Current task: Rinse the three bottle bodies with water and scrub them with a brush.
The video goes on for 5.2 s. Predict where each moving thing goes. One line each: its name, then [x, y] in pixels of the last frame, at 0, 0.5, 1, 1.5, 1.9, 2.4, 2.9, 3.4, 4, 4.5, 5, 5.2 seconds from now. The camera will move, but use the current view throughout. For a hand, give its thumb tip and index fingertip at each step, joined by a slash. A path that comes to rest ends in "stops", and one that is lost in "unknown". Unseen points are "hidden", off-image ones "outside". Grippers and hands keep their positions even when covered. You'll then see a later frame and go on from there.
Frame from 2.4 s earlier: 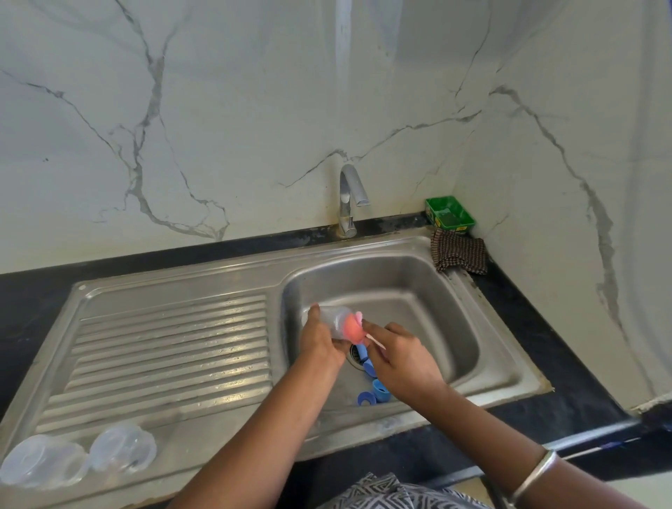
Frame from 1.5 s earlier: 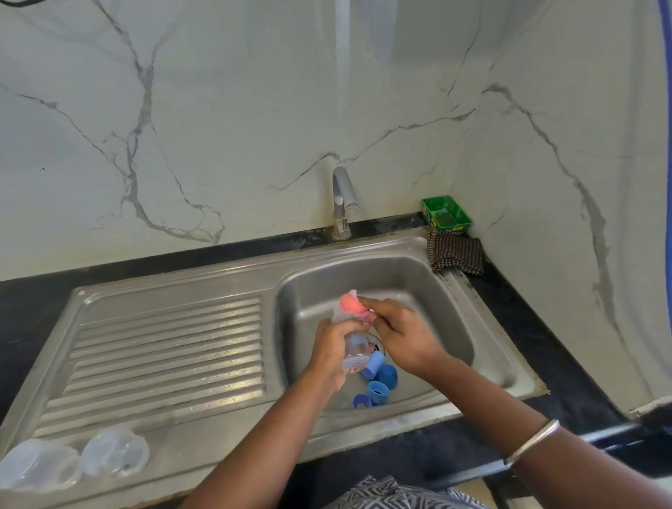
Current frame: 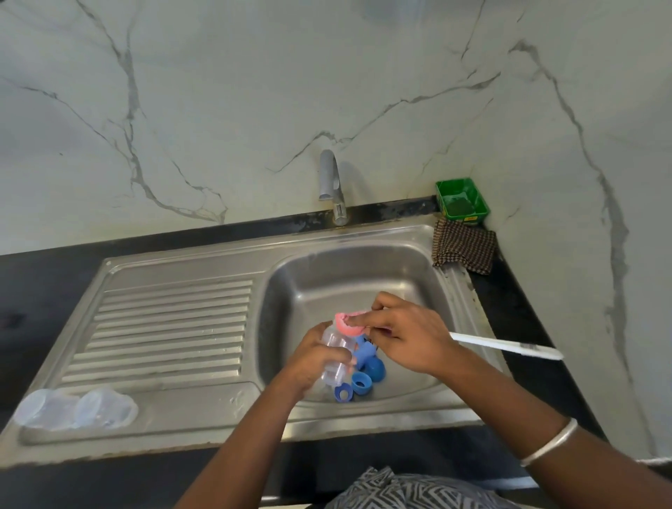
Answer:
clear plastic baby bottle: [337, 355] [333, 325] [332, 325] [344, 335] [338, 334] [331, 339] [305, 336] [267, 345] [274, 319] [270, 320] [244, 338] [282, 333]
pink sponge bottle brush with white handle: [352, 324] [376, 303] [368, 322] [371, 332] [361, 329] [335, 336] [298, 337] [258, 342] [268, 322] [252, 327] [254, 332] [269, 334]
left hand: [353, 363]/[353, 336] [347, 348]/[334, 317] [345, 345]/[330, 319] [339, 344]/[340, 321] [342, 349]/[336, 321] [335, 356]/[331, 327] [306, 354]/[311, 325] [276, 369]/[292, 335] [274, 329]/[280, 304] [273, 336]/[284, 301] [248, 361]/[269, 342] [277, 362]/[299, 320]
right hand: [368, 327]/[345, 316] [382, 310]/[368, 292] [376, 320]/[358, 312] [373, 321]/[372, 324] [381, 333]/[357, 322] [354, 335]/[343, 325] [353, 321]/[339, 317] [329, 302]/[323, 306] [323, 321]/[322, 332] [301, 317]/[300, 313] [327, 307]/[309, 303] [323, 321]/[307, 323]

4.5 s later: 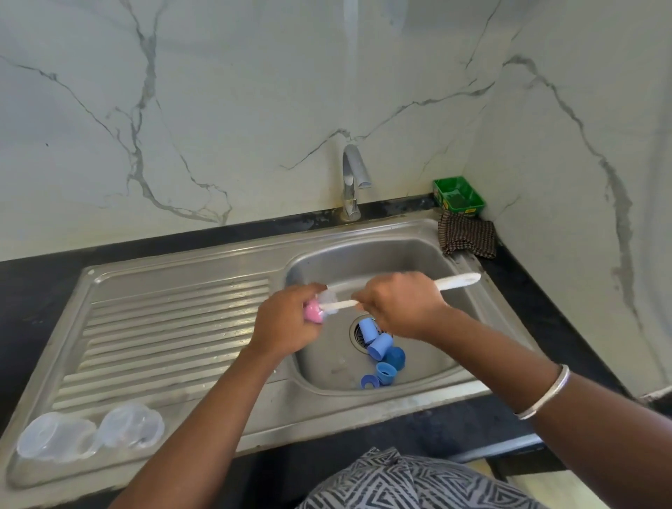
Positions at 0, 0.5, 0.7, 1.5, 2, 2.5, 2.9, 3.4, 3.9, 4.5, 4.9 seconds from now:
clear plastic baby bottle: [315, 309] [305, 324] [332, 319] [326, 311] [323, 322] [350, 288] [339, 274] [394, 269] [401, 264] [368, 253] [362, 249]
pink sponge bottle brush with white handle: [314, 311] [319, 315] [330, 317] [321, 312] [335, 316] [360, 289] [385, 274] [468, 231] [475, 229] [474, 222] [474, 222]
left hand: [320, 324]/[328, 288] [314, 345]/[329, 326] [334, 347]/[346, 305] [312, 319]/[334, 295] [320, 356]/[345, 315] [341, 286]/[359, 275] [335, 287]/[346, 263] [418, 281]/[393, 258] [420, 265]/[400, 252] [383, 259]/[366, 242] [375, 257]/[360, 238]
right hand: [359, 298]/[352, 296] [385, 285]/[368, 282] [377, 302]/[361, 305] [361, 305]/[351, 302] [402, 306]/[380, 299] [409, 303]/[399, 313] [443, 281]/[436, 277] [504, 266]/[498, 268] [504, 273]/[513, 266] [374, 208]/[366, 204] [358, 195]/[350, 194]

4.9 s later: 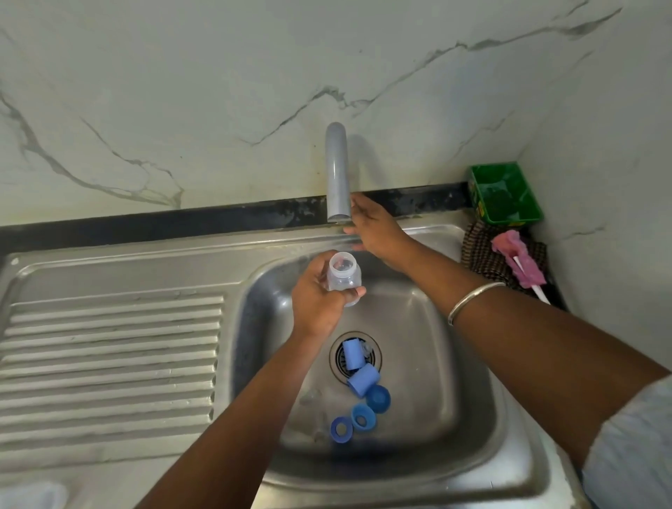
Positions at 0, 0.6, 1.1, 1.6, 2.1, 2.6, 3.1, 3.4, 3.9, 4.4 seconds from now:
clear plastic baby bottle: [344, 278] [346, 271] [347, 277] [347, 278] [351, 294] [348, 284] [351, 287] [345, 286] [350, 287] [343, 288]
left hand: [360, 291]/[344, 261] [363, 286]/[347, 254] [361, 291]/[351, 263] [347, 280]/[350, 261] [331, 304]/[343, 287] [310, 294]/[310, 284] [314, 316]/[321, 288] [347, 305]/[346, 282] [367, 292]/[347, 270] [339, 298]/[346, 265]
right hand: [346, 198]/[334, 198] [336, 209]/[340, 222] [352, 273]/[342, 261] [352, 262]/[335, 275] [339, 299]/[342, 279] [335, 288]/[345, 270] [339, 289]/[350, 273] [334, 289]/[345, 278] [337, 225]/[340, 209] [345, 214]/[343, 218]

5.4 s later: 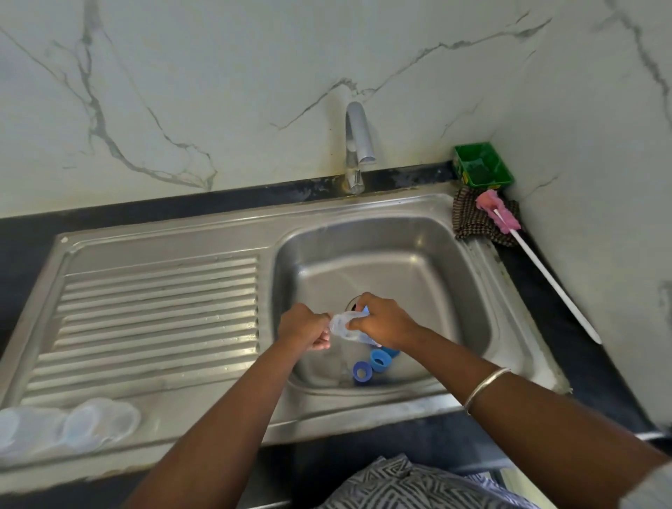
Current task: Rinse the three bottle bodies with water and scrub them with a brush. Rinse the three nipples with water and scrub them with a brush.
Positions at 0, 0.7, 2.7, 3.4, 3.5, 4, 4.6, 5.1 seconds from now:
clear plastic baby bottle: [352, 327] [368, 307] [172, 407] [177, 405] stops
left hand: [329, 316]/[326, 333] [334, 307]/[335, 293] unknown
right hand: [349, 322]/[358, 315] [364, 311]/[374, 288] [187, 420]/[151, 396] [310, 306]/[313, 295] [346, 316]/[347, 314] [358, 342]/[361, 340] [334, 341]/[338, 346] [372, 302]/[367, 298]

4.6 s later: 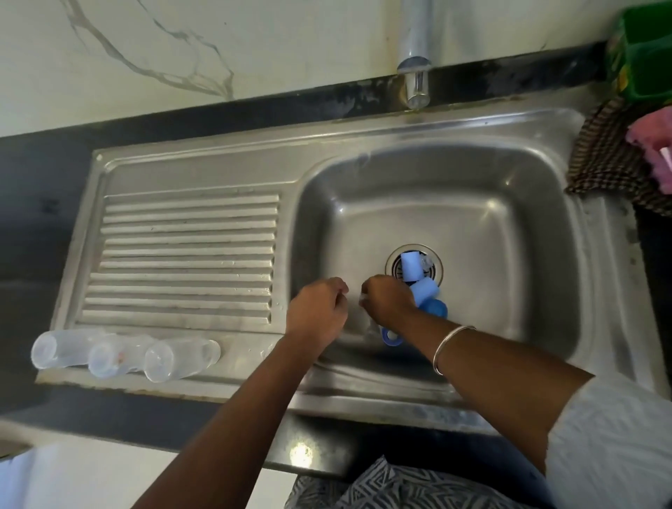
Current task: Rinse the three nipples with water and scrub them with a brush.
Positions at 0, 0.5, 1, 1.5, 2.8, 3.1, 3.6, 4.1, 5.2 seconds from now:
clear silicone bottle nipple: hidden [411, 271] [424, 265] [390, 210] [415, 159] [404, 165] [415, 181] [401, 179] [402, 170]
left hand: [336, 290]/[345, 284] [378, 262]/[387, 271] [416, 242]/[426, 262] [412, 208]/[404, 204] [428, 172]/[418, 145] [423, 167]/[428, 152] [411, 163]/[413, 184] [387, 181]/[398, 179] [417, 185]/[409, 171]
right hand: [365, 296]/[370, 301] [412, 269]/[406, 263] [430, 266]/[430, 253] [426, 193]/[416, 177] [406, 85]/[402, 98] [410, 157]/[408, 152] [411, 175]/[407, 171] [399, 193]/[396, 178] [410, 92]/[415, 100]

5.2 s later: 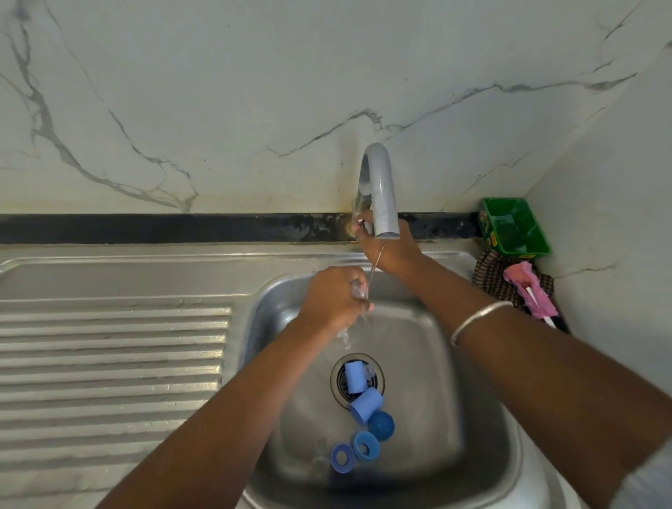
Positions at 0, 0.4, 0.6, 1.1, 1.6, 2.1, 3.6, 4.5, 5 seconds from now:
pink sponge bottle brush with white handle: [530, 290] [530, 290] [530, 290] [530, 290] [530, 282] [518, 282] [388, 399] [390, 405] [420, 400]
clear silicone bottle nipple: [359, 292] hidden hidden hidden [395, 399] [416, 410] hidden [360, 400] [375, 398]
left hand: [372, 305]/[365, 293] [365, 322]/[355, 319] [349, 324]/[349, 338] [368, 371]/[354, 399] [393, 388]/[400, 395] [413, 397]/[414, 415] [365, 398]/[372, 400] [356, 395]/[372, 407] [387, 403]/[373, 398]
right hand: [363, 232]/[365, 237] [364, 226]/[370, 226] [373, 243]/[371, 247] [408, 386]/[410, 363] [530, 318]/[536, 299] [524, 324]/[533, 283] [405, 448]/[376, 424] [389, 436]/[378, 405] [420, 428]/[414, 396]

